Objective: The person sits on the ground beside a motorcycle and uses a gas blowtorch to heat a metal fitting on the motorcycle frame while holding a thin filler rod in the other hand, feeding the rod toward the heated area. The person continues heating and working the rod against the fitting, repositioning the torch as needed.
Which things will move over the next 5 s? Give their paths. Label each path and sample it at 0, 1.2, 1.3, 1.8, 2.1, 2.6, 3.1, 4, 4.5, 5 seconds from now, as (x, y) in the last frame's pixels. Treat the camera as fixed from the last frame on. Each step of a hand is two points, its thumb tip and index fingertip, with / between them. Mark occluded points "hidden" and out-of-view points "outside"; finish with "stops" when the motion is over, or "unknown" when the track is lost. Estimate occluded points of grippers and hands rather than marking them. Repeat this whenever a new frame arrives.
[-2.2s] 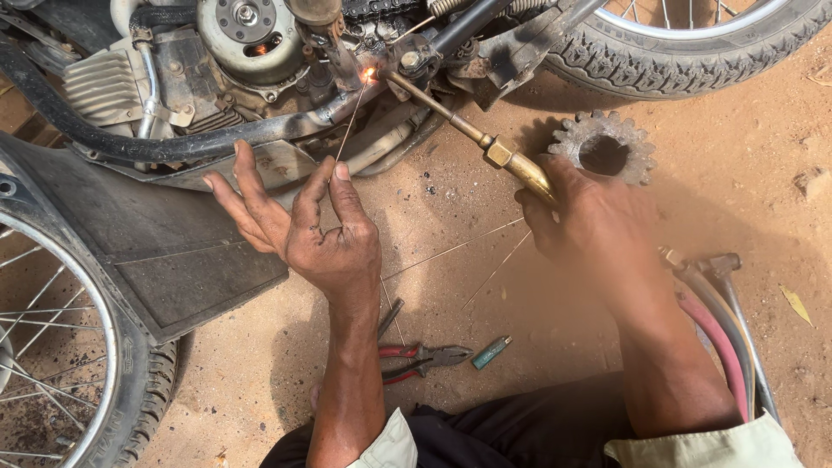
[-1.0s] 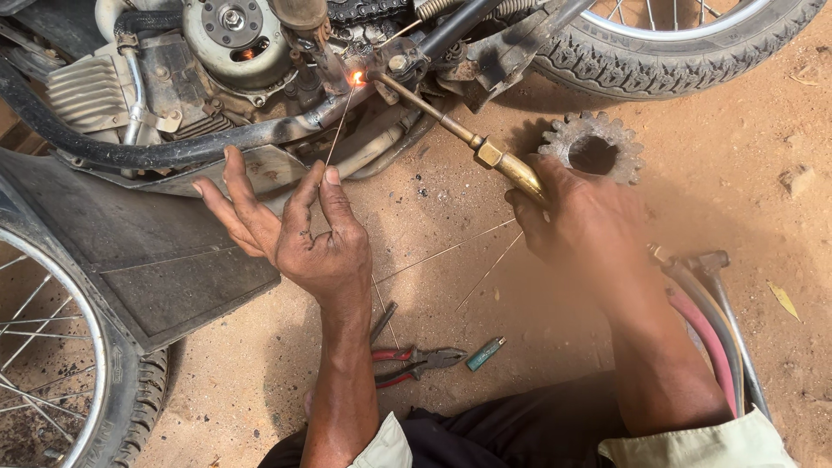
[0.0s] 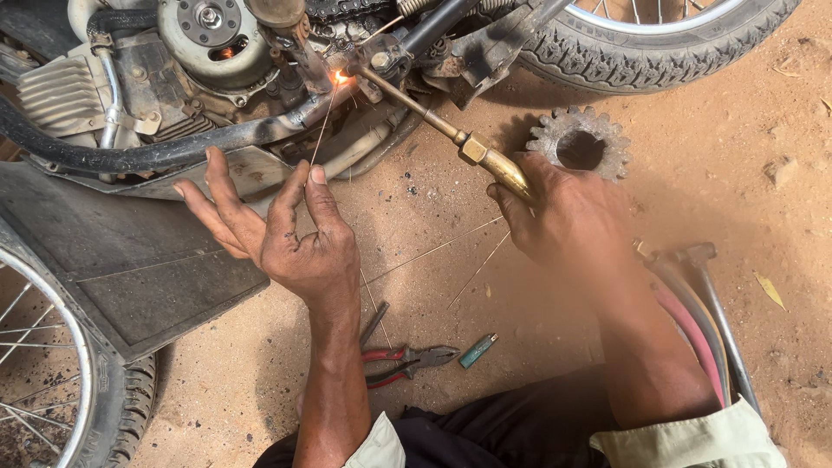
left hand: (317, 172)/(316, 174) (322, 172)/(322, 172) (324, 171)/(324, 171) (325, 171)/(326, 171) (324, 170)/(326, 170) (325, 169)/(326, 170) (327, 168)/(326, 167) (314, 182)/(292, 163) (313, 180)/(293, 172) (329, 178)/(320, 186)
right hand: (498, 193)/(515, 169) (499, 189)/(518, 166) (499, 187)/(519, 167) (501, 191)/(519, 166) (504, 192)/(522, 155) (503, 194)/(526, 153) (504, 193)/(523, 157) (504, 194)/(524, 157) (503, 192)/(525, 157) (503, 194)/(519, 161)

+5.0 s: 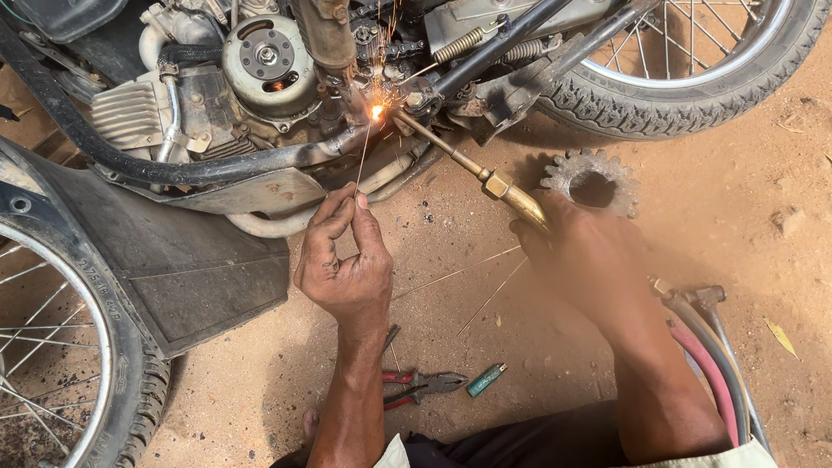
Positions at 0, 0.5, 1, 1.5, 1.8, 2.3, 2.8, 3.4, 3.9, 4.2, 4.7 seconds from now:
left hand: (361, 203)/(353, 211) (368, 207)/(358, 210) (363, 204)/(360, 208) (366, 204)/(363, 212) (366, 204)/(363, 211) (367, 203)/(362, 208) (370, 202)/(366, 207) stops

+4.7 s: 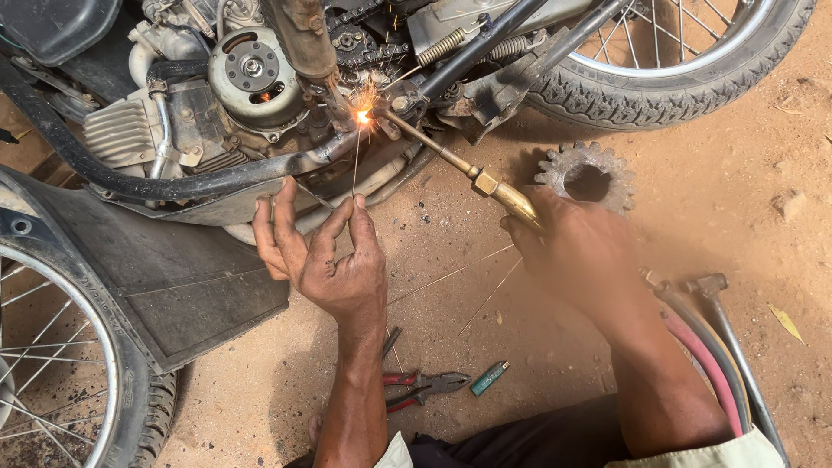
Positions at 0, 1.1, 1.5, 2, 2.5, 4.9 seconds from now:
brass gas blowtorch: (485, 183) (484, 185) (485, 184) (485, 184) (485, 184) (564, 188)
left hand: (361, 205)/(358, 209) (362, 204)/(359, 207) (364, 205)/(361, 208) (365, 204)/(361, 206) (366, 203)/(364, 203) (410, 287)/(411, 274)
right hand: (513, 227)/(525, 200) (510, 224)/(526, 201) (509, 224)/(525, 201) (512, 224)/(528, 204) (511, 226)/(526, 206) (561, 248)/(543, 225)

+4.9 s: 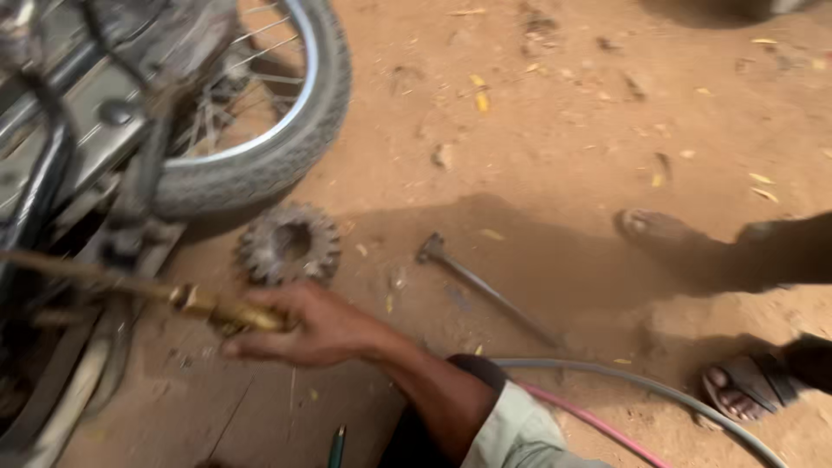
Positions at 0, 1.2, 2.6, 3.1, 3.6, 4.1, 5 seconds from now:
brass gas blowtorch: (198, 302) (209, 298) (216, 369) (220, 374) (214, 378) (216, 378) (195, 363)
long thin filler rod: (291, 406) (244, 399) hidden hidden hidden hidden hidden
left hand: (210, 442)/(205, 428) (293, 392)/(276, 388) outside outside outside outside outside
right hand: (224, 358)/(218, 336) (229, 349)/(231, 333) (235, 396)/(253, 389) (233, 399)/(259, 390) (220, 409)/(253, 399) (226, 405)/(254, 391) (218, 378)/(208, 352)

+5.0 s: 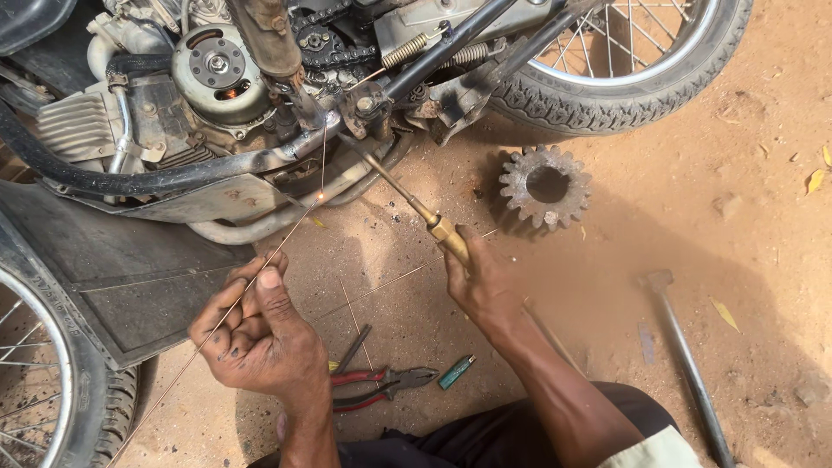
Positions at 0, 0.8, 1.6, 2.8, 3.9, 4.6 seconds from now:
brass gas blowtorch: (442, 230) (424, 214) stops
long thin filler rod: (218, 326) (237, 340) (238, 327) (235, 329) (244, 310) (234, 331)
left hand: (271, 276)/(246, 282) (286, 268)/(268, 279) (276, 270)/(259, 282) (276, 270)/(263, 281) stops
right hand: (449, 253)/(454, 229) (437, 245)/(443, 220) stops

